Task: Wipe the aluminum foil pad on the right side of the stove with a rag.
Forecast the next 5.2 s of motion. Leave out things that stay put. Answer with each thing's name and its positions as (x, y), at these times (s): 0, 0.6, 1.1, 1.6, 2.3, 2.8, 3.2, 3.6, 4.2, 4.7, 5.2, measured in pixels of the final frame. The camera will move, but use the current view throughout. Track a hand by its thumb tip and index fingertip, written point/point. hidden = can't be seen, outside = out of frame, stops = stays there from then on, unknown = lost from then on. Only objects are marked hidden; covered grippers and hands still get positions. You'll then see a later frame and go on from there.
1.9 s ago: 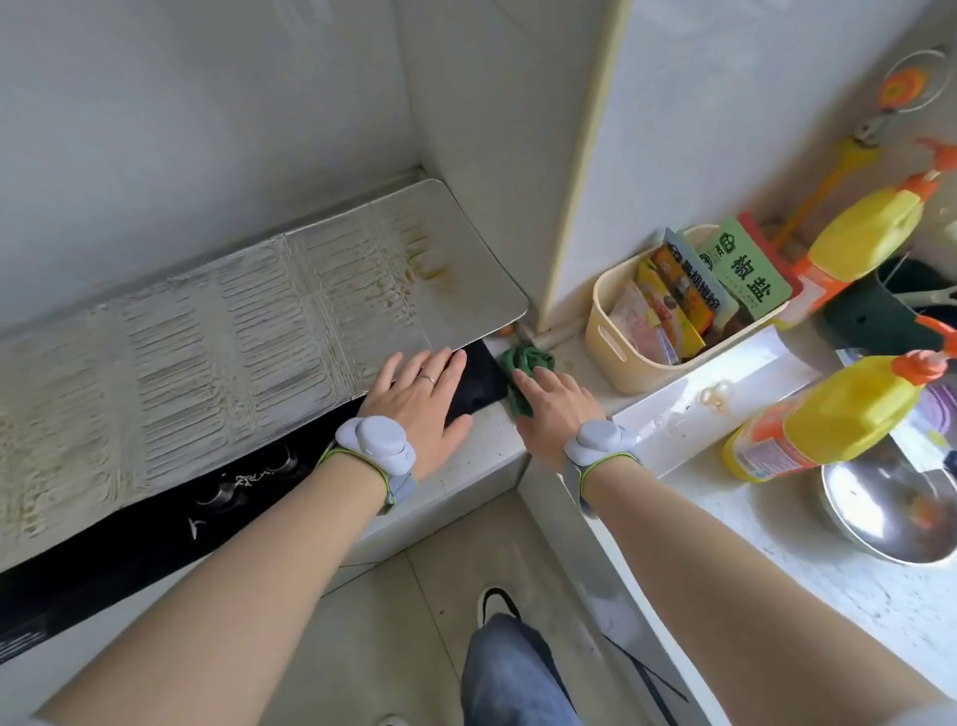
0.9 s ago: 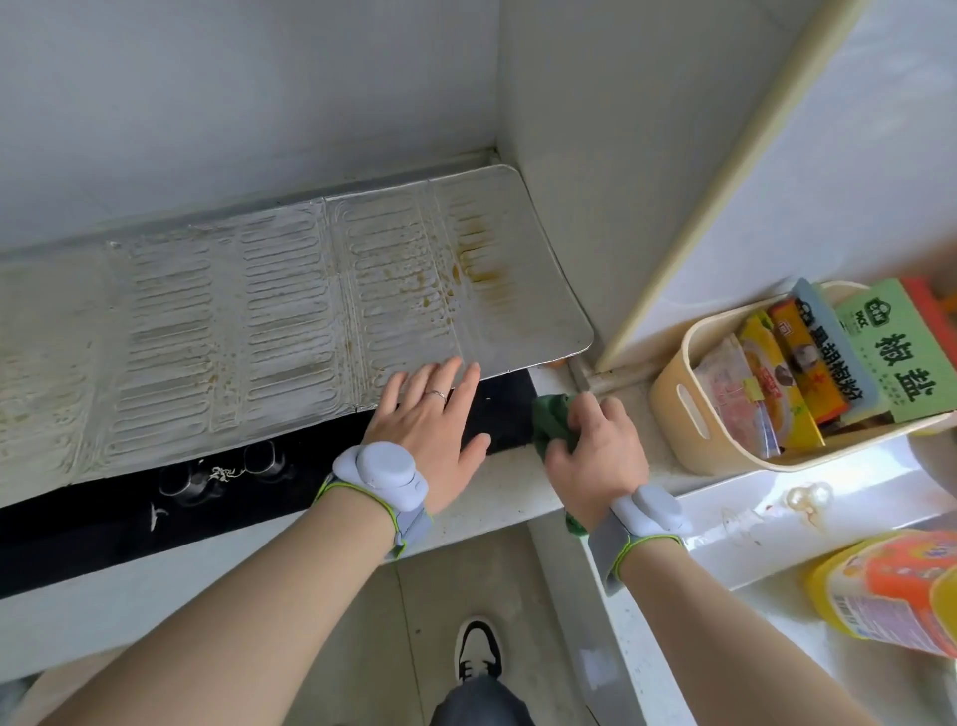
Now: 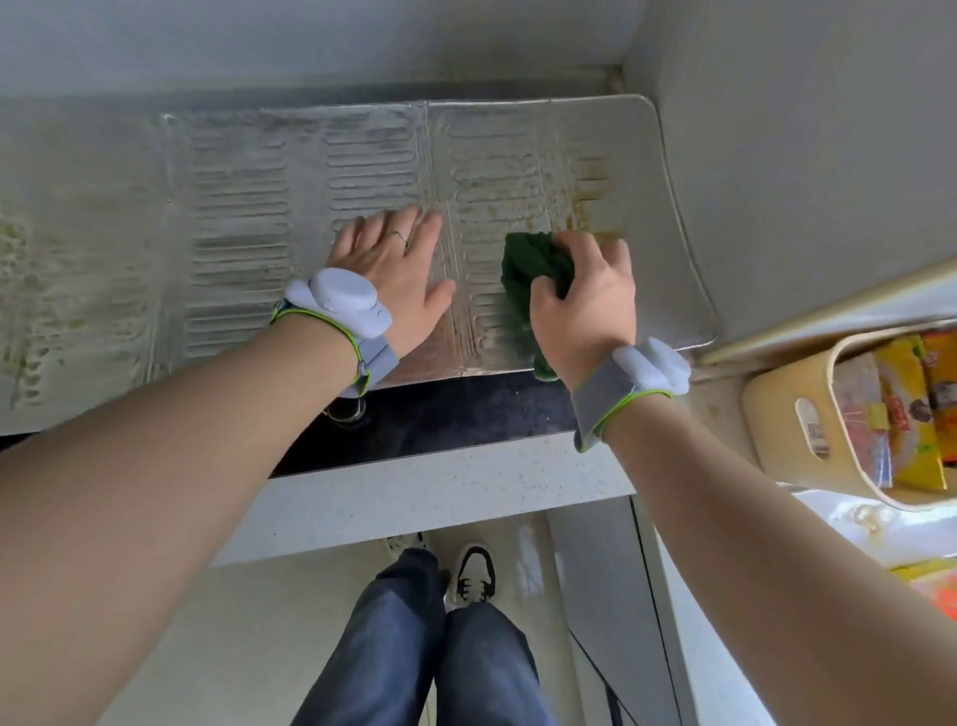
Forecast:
dark green rag: (534, 272) (468, 203) (463, 206) (455, 181) (476, 149) (472, 130) (474, 117) (552, 130) (547, 134) (577, 190) (589, 186)
left hand: (447, 277)/(432, 209) (432, 205)/(424, 137) (446, 135)/(457, 88) (422, 141)/(451, 97) (425, 129)/(454, 93) (429, 123)/(455, 93) (436, 125)/(459, 93) (426, 119)/(452, 93) (453, 140)/(482, 93) (517, 147)/(522, 112) (542, 166)/(543, 116)
right hand: (551, 278)/(556, 240) (484, 221)/(484, 181) (462, 240)/(462, 189) (457, 215)/(448, 168) (492, 178)/(480, 138) (483, 154)/(475, 117) (491, 141)/(476, 115) (557, 133)/(558, 105) (556, 141)/(551, 117) (584, 194)/(588, 166) (598, 192)/(602, 165)

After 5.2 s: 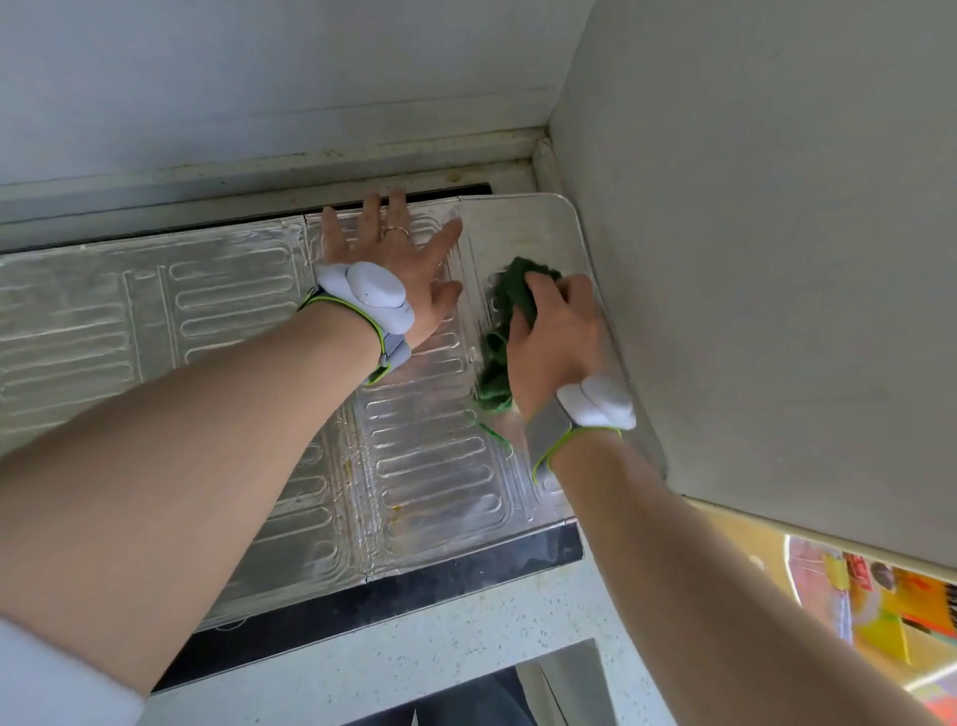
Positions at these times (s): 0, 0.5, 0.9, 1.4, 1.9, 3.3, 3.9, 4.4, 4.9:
dark green rag: (513, 304) (493, 247) (503, 261) (501, 223) (535, 257) (504, 336) (494, 347) (497, 416) (514, 452)
left hand: (455, 282)/(453, 216) (473, 303)/(455, 216) (475, 302)/(457, 219) (474, 306)/(457, 221) (471, 305)/(456, 222) (475, 308)/(455, 222) (463, 305)/(452, 223) (442, 317)/(456, 265) (452, 325)/(458, 263)
right hand: (522, 311)/(526, 278) (513, 242)/(511, 215) (502, 268)/(521, 220) (516, 235)/(510, 189) (544, 275)/(547, 232) (520, 365)/(511, 313) (511, 377)/(496, 330) (510, 456)/(495, 412) (526, 492)/(510, 450)

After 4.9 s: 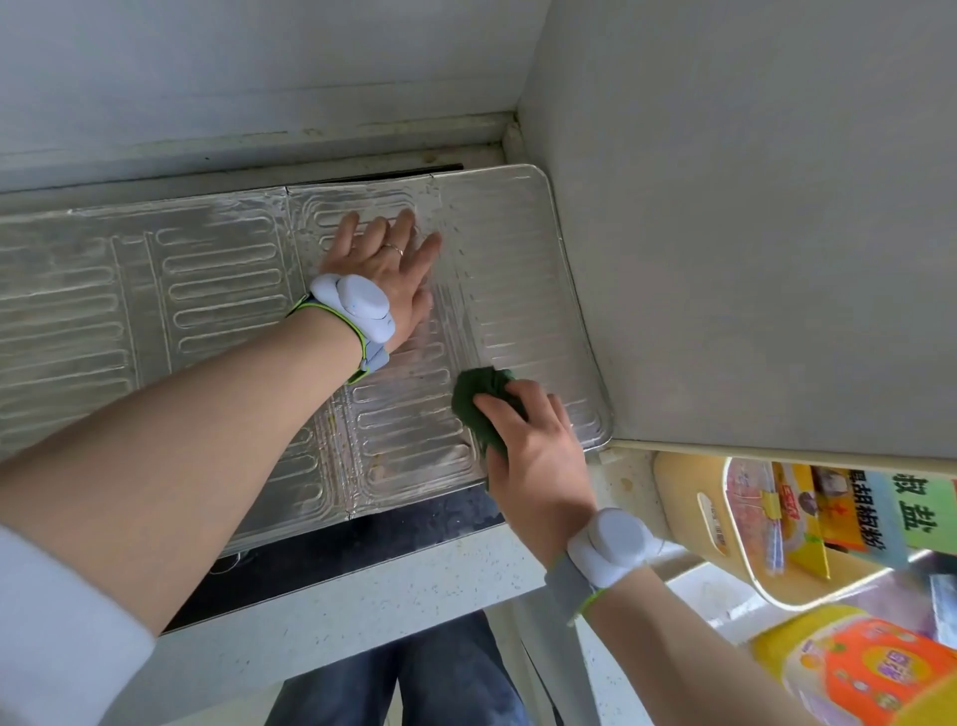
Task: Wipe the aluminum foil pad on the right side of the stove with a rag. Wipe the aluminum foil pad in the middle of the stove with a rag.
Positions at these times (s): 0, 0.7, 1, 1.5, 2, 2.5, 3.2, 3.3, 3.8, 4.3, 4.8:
dark green rag: (483, 400) (521, 381) (521, 397) (440, 379) (398, 369) (375, 363) (357, 386) (344, 351) (328, 391) (318, 422) (316, 442)
left hand: (425, 288)/(430, 231) (424, 291)/(428, 235) (424, 289)/(427, 232) (420, 287)/(425, 230) (402, 270)/(427, 225) (389, 264)/(424, 228) (281, 303)/(269, 229) (286, 315)/(267, 231) (266, 342)/(248, 248) (264, 348)/(236, 254) (251, 350)/(221, 259)
right hand: (494, 435)/(480, 398) (536, 414)/(527, 369) (537, 433)/(527, 389) (462, 429)/(441, 388) (432, 409)/(405, 380) (412, 395)/(383, 368) (391, 422)/(361, 394) (377, 383)/(347, 351) (364, 418)/(334, 392) (355, 451)/(322, 429) (356, 471)/(319, 451)

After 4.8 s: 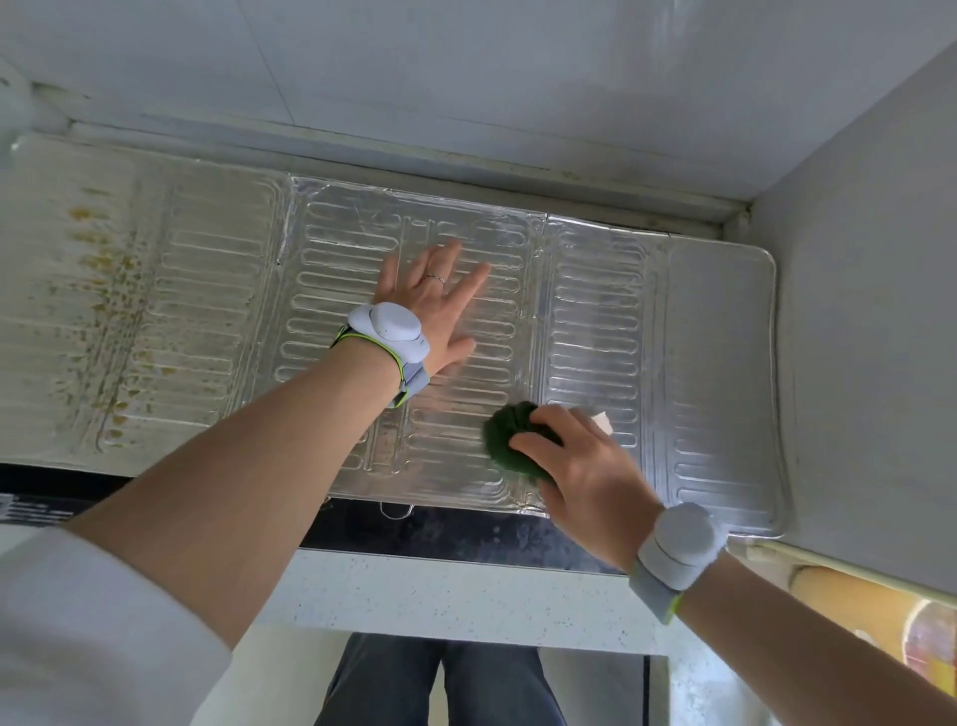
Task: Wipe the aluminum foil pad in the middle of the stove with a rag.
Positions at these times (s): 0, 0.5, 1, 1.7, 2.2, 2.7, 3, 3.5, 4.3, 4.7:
dark green rag: (516, 437) (520, 472) (513, 446) (470, 372) (471, 318) (481, 276) (460, 289) (436, 270) (479, 222) (426, 243)
left hand: (472, 339)/(482, 259) (466, 351)/(483, 273) (425, 379)/(438, 307) (395, 386)/(396, 315) (409, 380)/(406, 307) (417, 373)/(414, 302) (418, 377)/(414, 306) (414, 382)/(409, 312) (417, 375)/(411, 305) (367, 366)/(343, 305)
right hand: (541, 475)/(518, 446) (554, 500)/(525, 483) (552, 477)/(520, 457) (492, 394)/(470, 367) (495, 342)/(475, 313) (502, 309)/(485, 275) (494, 316)/(473, 286) (470, 302)/(446, 272) (497, 241)/(485, 209) (453, 260)/(434, 233)

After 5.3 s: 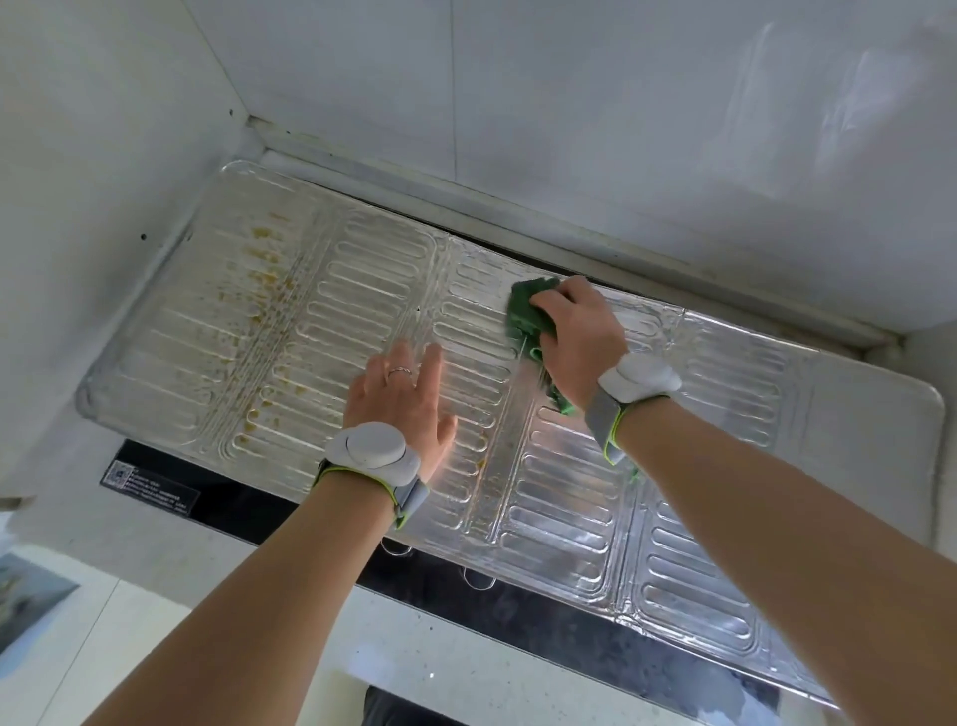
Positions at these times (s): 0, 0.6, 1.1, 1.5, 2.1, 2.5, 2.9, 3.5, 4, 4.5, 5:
dark green rag: (531, 313) (487, 361) (475, 387) (485, 384) (460, 434) (471, 410) (477, 432) (471, 459) (473, 510) (470, 532) (446, 504)
left hand: (452, 409)/(431, 340) (427, 388)/(422, 330) (456, 445)/(436, 360) (427, 548)/(412, 421) (409, 558)/(383, 500) (390, 531)/(393, 537) (381, 533)/(384, 546) (381, 531)/(383, 543) (380, 533)/(379, 552) (385, 532)/(381, 545) (321, 506)/(301, 529)
right hand: (548, 332)/(536, 306) (507, 384)/(490, 360) (498, 408)/(480, 386) (510, 408)/(493, 384) (485, 459)/(465, 437) (497, 436)/(477, 412) (501, 457)/(485, 433) (492, 484)/(477, 461) (513, 537)/(486, 522) (514, 559)/(479, 539) (486, 531)/(448, 505)

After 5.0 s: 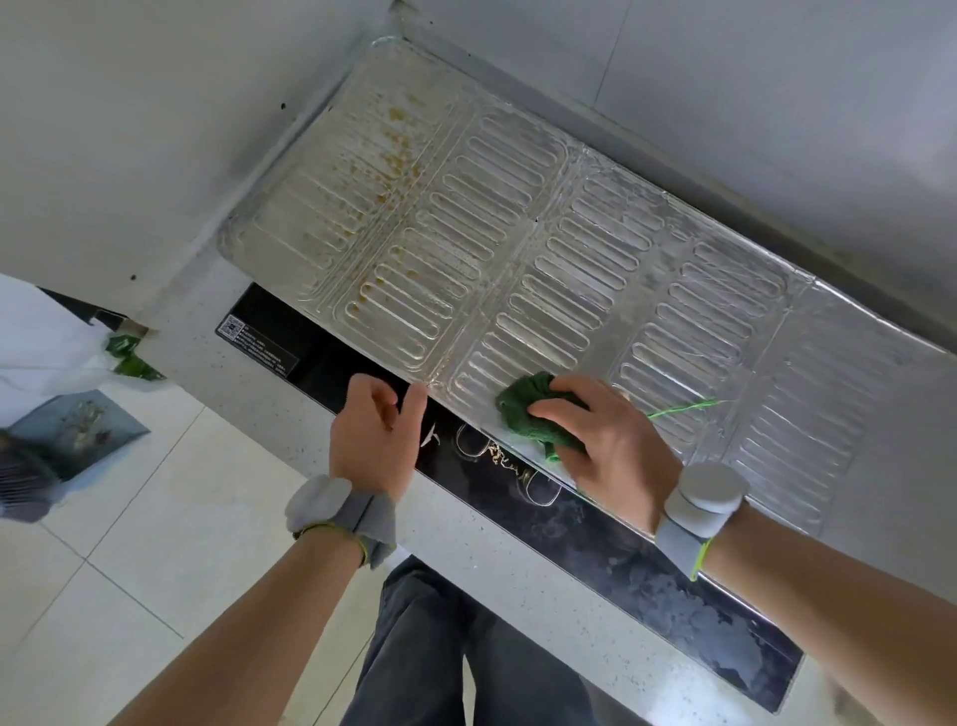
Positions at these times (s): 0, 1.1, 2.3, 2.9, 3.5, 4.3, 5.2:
dark green rag: (532, 409) (462, 369) (491, 282) (489, 273) (469, 268) (431, 270) (403, 343)
left hand: (420, 383)/(396, 400) (425, 377)/(415, 383) (425, 379)/(419, 387) (421, 372)/(410, 381) (395, 360)/(395, 367) (394, 358)/(392, 369) (387, 354)/(397, 370)
right hand: (566, 442)/(536, 410) (480, 387)/(466, 367) (503, 293)/(495, 280) (502, 289)/(493, 273) (482, 275)/(472, 261) (445, 282)/(433, 267) (427, 365)/(409, 355)

